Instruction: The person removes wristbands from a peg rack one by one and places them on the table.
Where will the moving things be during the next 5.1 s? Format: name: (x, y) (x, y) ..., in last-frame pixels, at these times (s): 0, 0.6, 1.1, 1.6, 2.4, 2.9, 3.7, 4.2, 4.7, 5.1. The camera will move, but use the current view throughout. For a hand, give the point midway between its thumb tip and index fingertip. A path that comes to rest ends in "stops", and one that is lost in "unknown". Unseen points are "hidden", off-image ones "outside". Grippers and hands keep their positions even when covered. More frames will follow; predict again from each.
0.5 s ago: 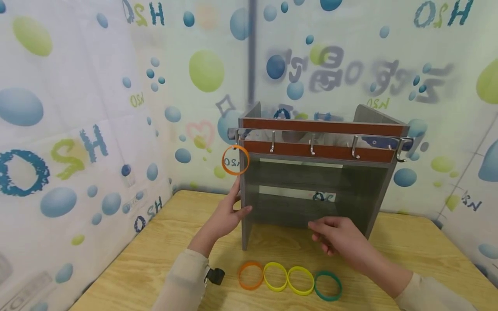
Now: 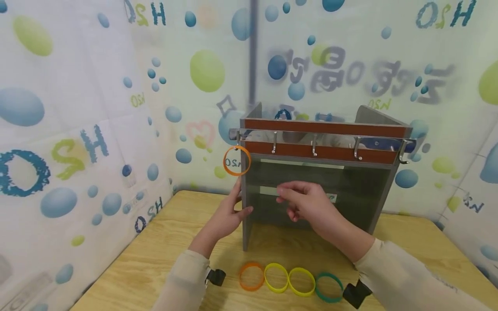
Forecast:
orange silicone wristband: (237, 161) (237, 161) (236, 160) (232, 155) (245, 172) (279, 188) (324, 206) (333, 233) (347, 253) (358, 265)
right hand: (273, 190) (248, 171) (238, 168) (237, 161) (252, 175) (286, 190) (329, 208) (338, 238) (350, 257) (361, 268)

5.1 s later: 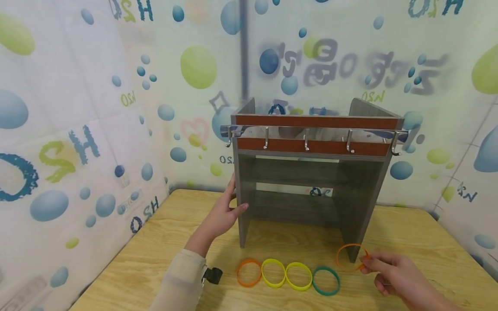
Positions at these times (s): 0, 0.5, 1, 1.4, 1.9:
orange silicone wristband: (353, 258) (358, 275) (357, 278) stops
right hand: (356, 261) (363, 278) (361, 283) stops

